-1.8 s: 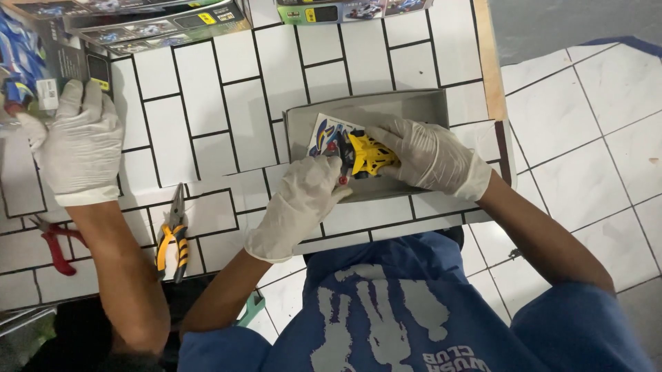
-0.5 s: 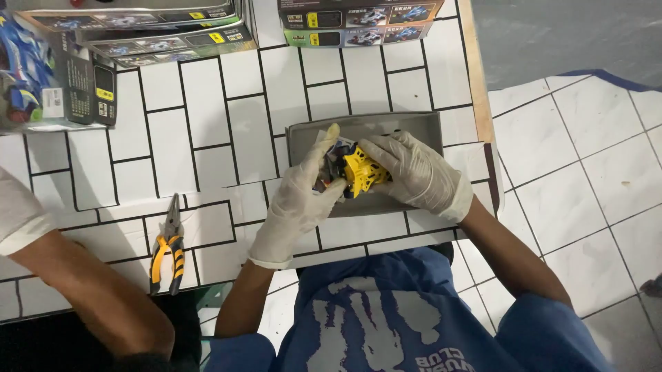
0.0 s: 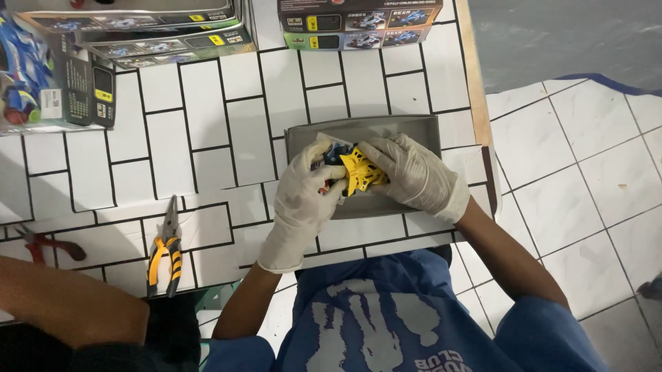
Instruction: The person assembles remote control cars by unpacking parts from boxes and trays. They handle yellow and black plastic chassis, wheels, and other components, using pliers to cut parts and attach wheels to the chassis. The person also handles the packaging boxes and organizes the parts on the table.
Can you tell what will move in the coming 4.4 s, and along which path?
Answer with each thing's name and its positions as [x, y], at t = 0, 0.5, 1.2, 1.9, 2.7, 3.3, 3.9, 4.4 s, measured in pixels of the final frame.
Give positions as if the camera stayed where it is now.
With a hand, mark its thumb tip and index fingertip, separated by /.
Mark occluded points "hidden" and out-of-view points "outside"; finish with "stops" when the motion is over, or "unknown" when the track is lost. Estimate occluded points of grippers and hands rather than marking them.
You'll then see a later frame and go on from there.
yellow car body shell: [362, 172] [357, 179] [357, 178] [375, 167] [385, 190] [343, 185] [334, 185] [338, 173]
black car chassis: [339, 158] [344, 182] [342, 186] [351, 175] [392, 161] stops
small yellow spoiler piece: hidden hidden hidden hidden [419, 183] [393, 187] [368, 177] [376, 200]
left hand: [343, 182]/[341, 169] [342, 186]/[333, 180] [337, 187]/[338, 182] [346, 201]/[329, 173] [346, 168]/[363, 160] [371, 219]/[326, 157] [312, 186]/[339, 169] [376, 180]/[349, 165]
right hand: [370, 191]/[359, 142] [373, 202]/[359, 156] [375, 200]/[360, 154] [382, 197]/[372, 141] [401, 207]/[384, 153] [367, 209]/[379, 149] [364, 203]/[385, 197] [386, 219]/[388, 210]

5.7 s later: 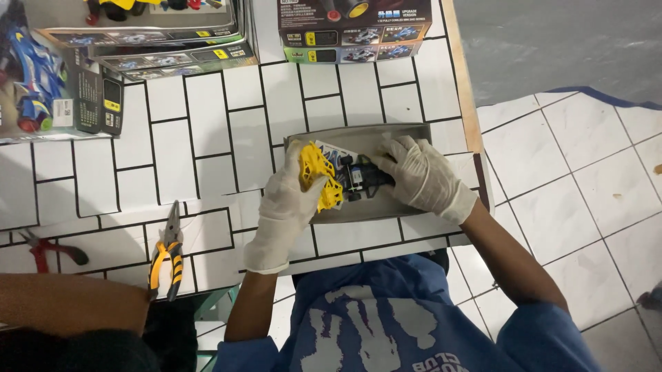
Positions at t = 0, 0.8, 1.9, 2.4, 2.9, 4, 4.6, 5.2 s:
yellow car body shell: [320, 176] [320, 155] stops
black car chassis: [367, 177] [373, 183] [334, 168] [344, 163] [338, 175] [357, 165] [348, 170] [351, 172]
left hand: [327, 181]/[303, 145] [344, 156]/[340, 147] [326, 176]/[316, 167] [327, 172]/[318, 163] [338, 181]/[328, 159] [361, 159]/[355, 124] [358, 157]/[348, 131] [361, 156]/[359, 139]
right hand: [385, 190]/[377, 161] [378, 192]/[379, 161] [357, 195]/[362, 189] [380, 159]/[397, 155] [371, 169]/[367, 161] [377, 161]/[365, 170] [369, 184]/[367, 179] [374, 173]/[369, 167]

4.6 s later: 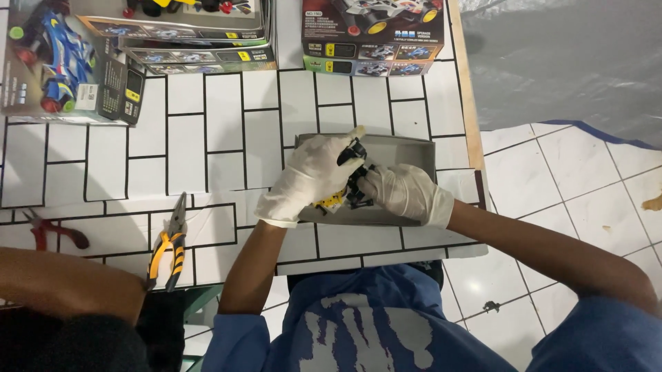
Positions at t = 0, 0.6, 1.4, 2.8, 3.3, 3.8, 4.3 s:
black car chassis: [356, 174] [357, 175] [361, 169] [351, 164] [351, 158] [387, 174] [372, 228]
small black wheel: hidden hidden hidden [368, 153] [360, 145] [354, 158] hidden
left hand: [366, 161]/[358, 138] [369, 160]/[367, 146] [360, 159]/[355, 126] [327, 167]/[325, 149] [325, 164]/[318, 145] [360, 208]/[351, 185] [333, 237]/[354, 217]
right hand: [371, 192]/[369, 187] [377, 182]/[372, 176] [386, 180]/[385, 173] [367, 181]/[365, 170] [387, 189]/[385, 181] [387, 178]/[386, 171] [358, 219]/[370, 224]

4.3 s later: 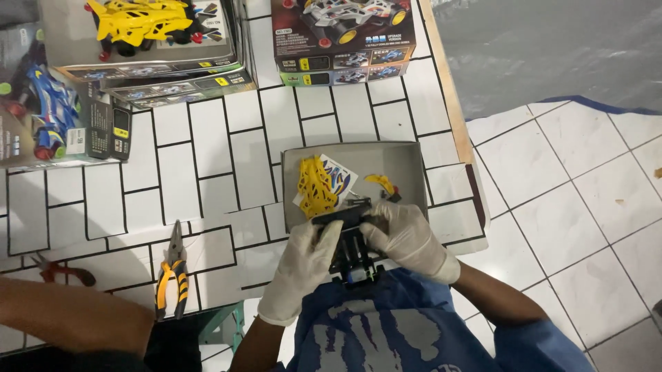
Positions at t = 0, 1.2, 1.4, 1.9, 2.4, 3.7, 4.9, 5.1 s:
black car chassis: [352, 243] [370, 181] [367, 187] [366, 177] stops
left hand: [330, 248]/[347, 226] [312, 192]/[321, 208] [321, 207]/[322, 228] [355, 267]/[358, 263] [317, 241]/[323, 238] [363, 208]/[353, 195] [333, 216]/[350, 202] [347, 217]/[353, 204]
right hand: [349, 229]/[362, 232] [371, 193]/[373, 190] [375, 193]/[381, 187] [387, 256]/[380, 259] [403, 231]/[396, 221] [362, 189]/[352, 189] [358, 214]/[365, 200] [353, 217]/[360, 203]

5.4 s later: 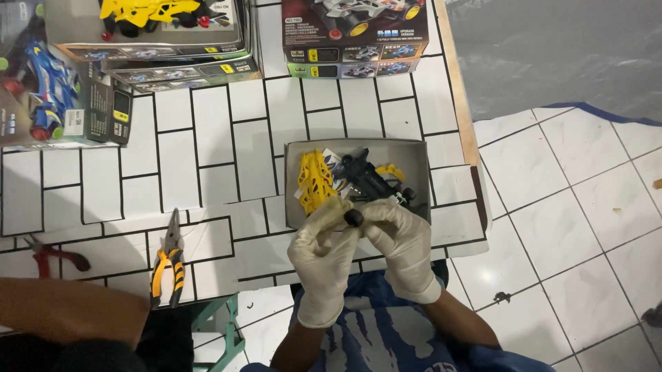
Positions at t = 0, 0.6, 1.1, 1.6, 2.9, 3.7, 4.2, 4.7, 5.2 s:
small black wheel: [354, 218] [362, 234] [366, 257] [366, 263] [340, 234] [350, 234] [342, 247] [364, 227] [371, 226]
left hand: [355, 222]/[335, 202] [367, 242]/[359, 224] [373, 269]/[361, 262] [369, 268]/[367, 260] [350, 240]/[338, 221] [356, 236]/[344, 223] [344, 242]/[332, 249] [362, 239]/[357, 213] [378, 225]/[383, 218]
right hand: [363, 222]/[359, 220] [361, 239]/[355, 240] [376, 261]/[367, 259] [375, 261]/[365, 262] [387, 232]/[376, 243] [356, 244]/[354, 229] [352, 251]/[353, 236] [352, 225]/[362, 212] [364, 218]/[372, 209]

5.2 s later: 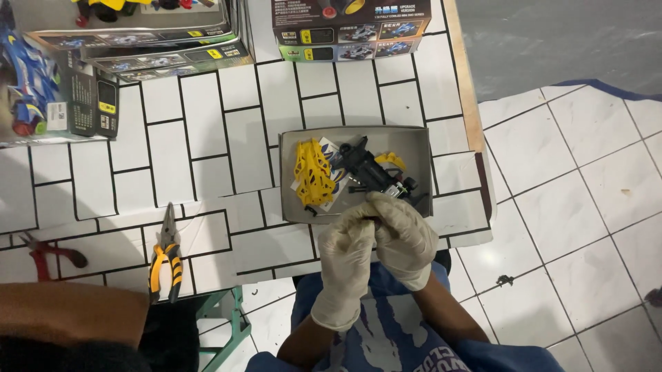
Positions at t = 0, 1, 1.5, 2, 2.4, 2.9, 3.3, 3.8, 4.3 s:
small black wheel: [370, 218] [355, 223] [357, 225] [350, 211] [365, 231] [367, 230] [362, 223] [357, 234] [359, 231]
left hand: [378, 218]/[383, 209] [353, 231]/[357, 203] [369, 224]/[368, 212] [355, 215]/[358, 200] [353, 232]/[352, 215] [374, 236]/[361, 225] [364, 228]/[355, 219] [346, 243]/[348, 213] [353, 240]/[355, 216]
right hand: [363, 210]/[371, 200] [359, 227]/[363, 207] [362, 226]/[370, 213] [351, 213]/[357, 208] [365, 226]/[371, 219] [363, 228]/[373, 229] [364, 220]/[374, 225] [359, 229]/[363, 228] [357, 234]/[363, 228]

